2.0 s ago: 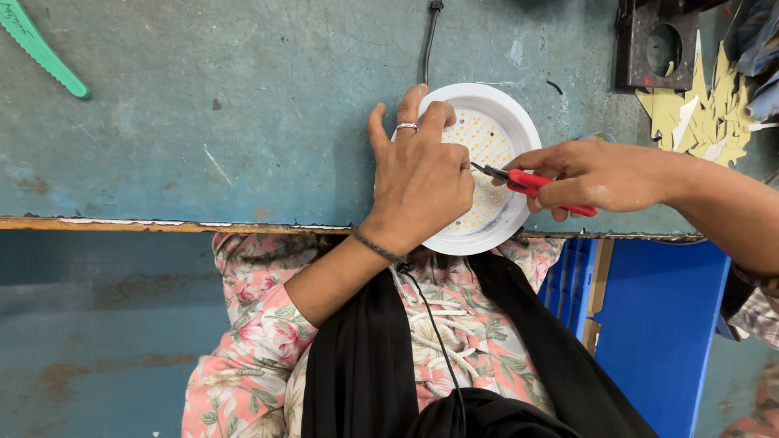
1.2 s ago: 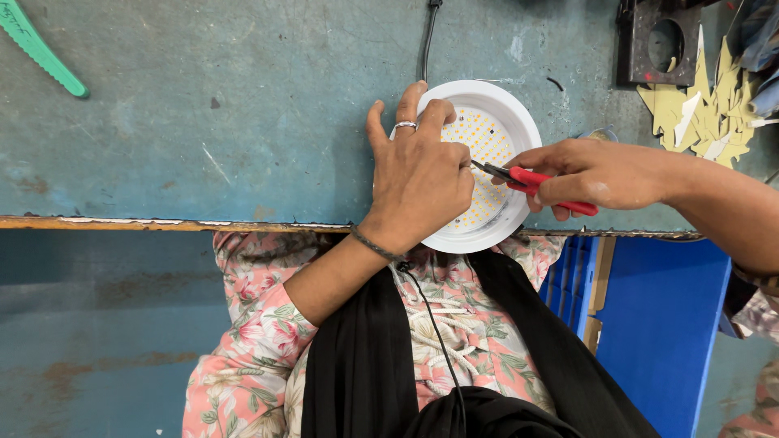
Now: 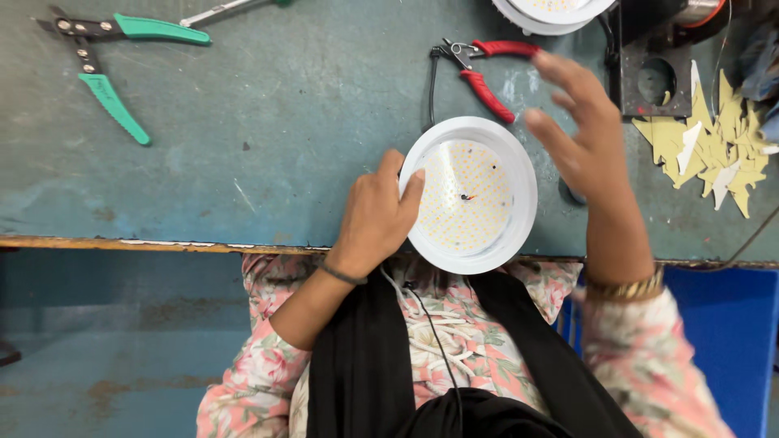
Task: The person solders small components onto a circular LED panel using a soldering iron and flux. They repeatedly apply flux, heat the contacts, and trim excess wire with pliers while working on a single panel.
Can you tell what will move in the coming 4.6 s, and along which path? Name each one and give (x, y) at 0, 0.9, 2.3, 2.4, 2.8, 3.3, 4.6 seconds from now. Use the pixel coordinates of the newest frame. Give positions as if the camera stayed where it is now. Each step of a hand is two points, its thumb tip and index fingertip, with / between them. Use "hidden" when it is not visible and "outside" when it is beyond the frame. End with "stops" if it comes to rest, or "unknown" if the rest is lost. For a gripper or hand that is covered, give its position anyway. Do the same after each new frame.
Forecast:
round white LED panel: (467, 195) (431, 175) (446, 199) (445, 199) (445, 198) (445, 197) (442, 204)
left hand: (421, 169)/(403, 164) (378, 158)/(367, 118) (427, 205)/(424, 201) (426, 204)/(423, 201) (426, 203)/(418, 203) (432, 205)/(433, 201) (431, 218)/(423, 219)
right hand: (531, 119)/(545, 66) (514, 216)/(522, 178) (481, 233)/(491, 214) (482, 233)/(490, 214) (475, 245)/(481, 221) (470, 276)/(482, 239) (459, 284)/(476, 258)

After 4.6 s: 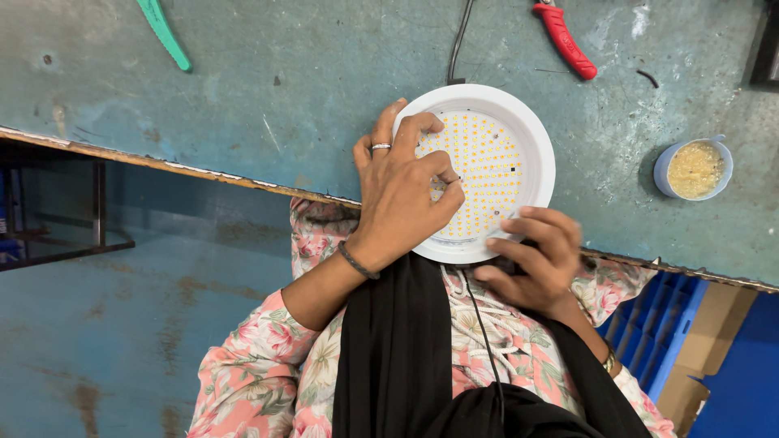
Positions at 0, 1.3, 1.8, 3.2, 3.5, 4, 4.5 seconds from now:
small blue flux cup: (693, 169) (494, 180) (489, 183) (489, 190) (528, 190) (686, 186) (684, 189)
left hand: (453, 186)/(444, 186) (459, 180)/(450, 168) (459, 177)/(452, 165) (458, 182)/(451, 173) (457, 179)/(449, 175) (453, 184)/(444, 185) (453, 185)/(443, 187)
right hand: (474, 264)/(499, 240) (497, 210)/(559, 147) (493, 211)/(549, 154) (492, 221)/(548, 160) (518, 220)/(612, 171) (639, 216)/outside (640, 215)/(756, 202)

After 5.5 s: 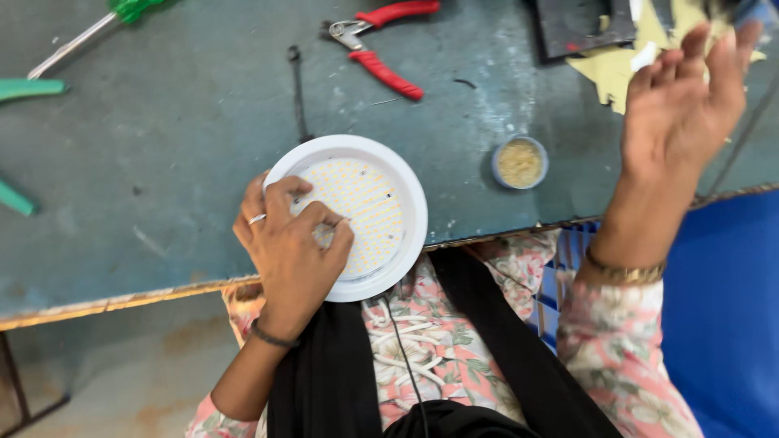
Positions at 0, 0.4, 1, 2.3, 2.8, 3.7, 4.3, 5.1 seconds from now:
round white LED panel: (346, 218) (350, 214) (354, 210) (362, 205) (363, 204) (366, 199) (364, 204) (357, 210)
blue soldering iron: hidden hidden (611, 116) (532, 81) (528, 83) (585, 118) (503, 227) (468, 241)
left hand: (346, 227)/(335, 226) (344, 221)/(334, 220) (347, 213)/(338, 213) (351, 210)/(344, 209) (352, 209)/(343, 210) (354, 209)/(345, 209) (350, 217)/(344, 220) (346, 224)/(338, 225)
right hand: (735, 38)/(759, 14) outside (642, 98)/(616, 107) (538, 56)/(528, 67) (537, 58)/(526, 68) (621, 98)/(591, 106) (495, 225)/(530, 202) (443, 231)/(470, 227)

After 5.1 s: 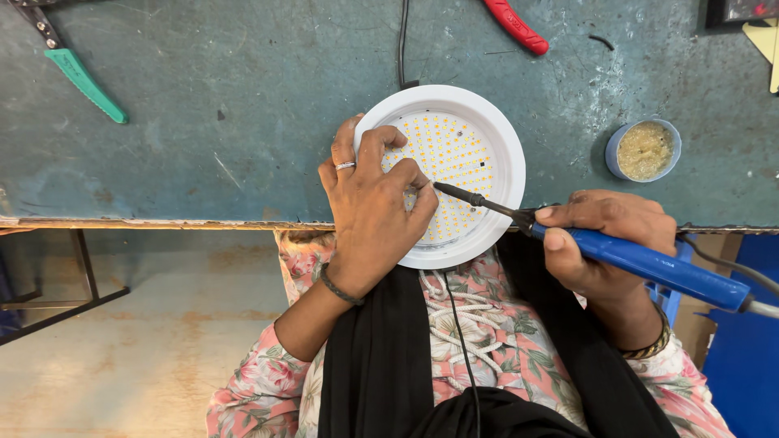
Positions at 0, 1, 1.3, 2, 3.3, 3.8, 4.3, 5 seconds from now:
round white LED panel: (439, 176) (435, 180) (433, 180) (434, 177) (455, 183) (460, 158) stops
blue soldering iron: (572, 237) (564, 236) (567, 236) (561, 185) (563, 123) (565, 106) stops
left hand: (424, 189)/(416, 190) (420, 189)/(411, 191) (419, 191)/(409, 191) (419, 180)/(414, 166) (445, 190)/(436, 188) (449, 165)/(440, 159) (436, 179)/(431, 177) (443, 183)/(435, 181)
right hand: (545, 220)/(578, 222) (540, 224)/(555, 223) (542, 230)/(593, 217) (542, 221)/(560, 184) (518, 183)/(548, 143) (527, 171)/(551, 124) stops

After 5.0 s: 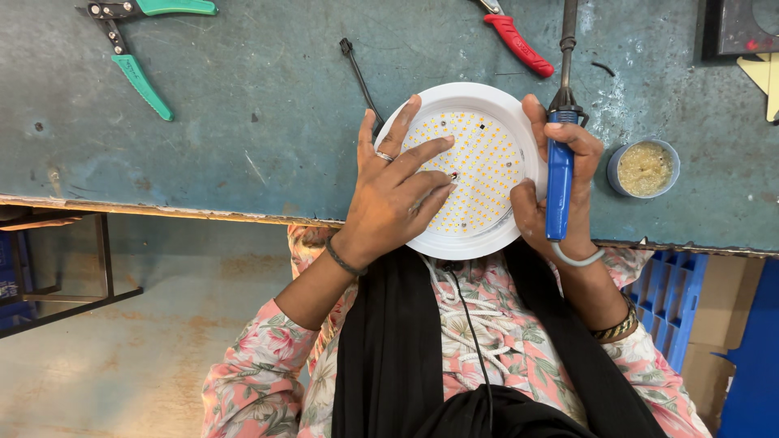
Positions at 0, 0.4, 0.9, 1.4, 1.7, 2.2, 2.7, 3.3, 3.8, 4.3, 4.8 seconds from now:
round white LED panel: (463, 170) (462, 170) (463, 170) (466, 170) (465, 170) (466, 168) (467, 169) (468, 168) (446, 177) (471, 166) (472, 156)
small blue flux cup: (643, 169) (643, 169) (643, 169) (643, 169) (643, 169) (643, 169) (643, 169) (643, 169) (643, 169) (576, 180) (508, 175)
blue soldering iron: (562, 122) (561, 121) (560, 122) (562, 121) (564, 122) (565, 122) (565, 122) (569, 122) (733, 192) (688, 158) (578, 158)
left hand: (450, 190)/(442, 188) (450, 190)/(444, 186) (461, 202)/(460, 190) (454, 182)/(451, 174) (447, 179)/(447, 174) (447, 183)/(451, 176) (449, 183)/(448, 176) (449, 183)/(448, 179) (440, 184)/(439, 175) (456, 177)/(451, 171) (456, 168)/(456, 165)
right hand: (526, 184)/(549, 134) (523, 183)/(548, 136) (523, 183)/(547, 136) (526, 183)/(550, 135) (526, 184)/(549, 139) (528, 183)/(553, 140) (527, 184)/(554, 140) (523, 180)/(557, 138) (594, 213)/(713, 186) (551, 218)/(657, 182) (501, 209)/(540, 176)

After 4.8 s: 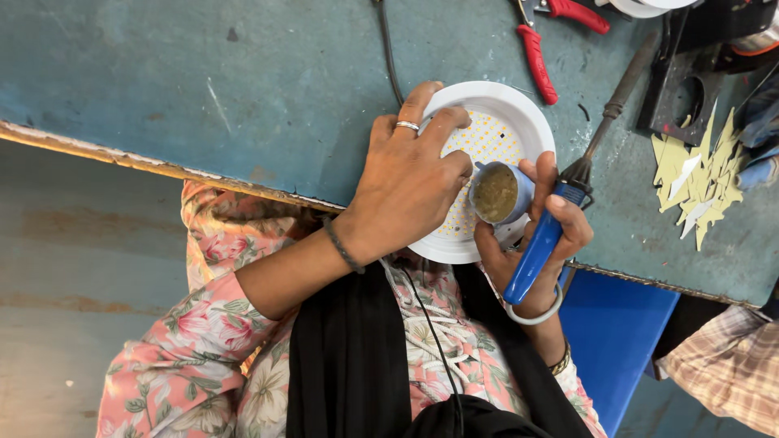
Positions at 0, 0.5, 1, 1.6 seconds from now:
small blue flux cup: (500, 193) (500, 193) (499, 197) (612, 201)
blue soldering iron: (568, 195) (569, 197) (566, 199) (688, 227)
right hand: (476, 221)/(545, 205) (475, 219)/(547, 208) (474, 222)/(546, 212) (571, 216)/(670, 234)

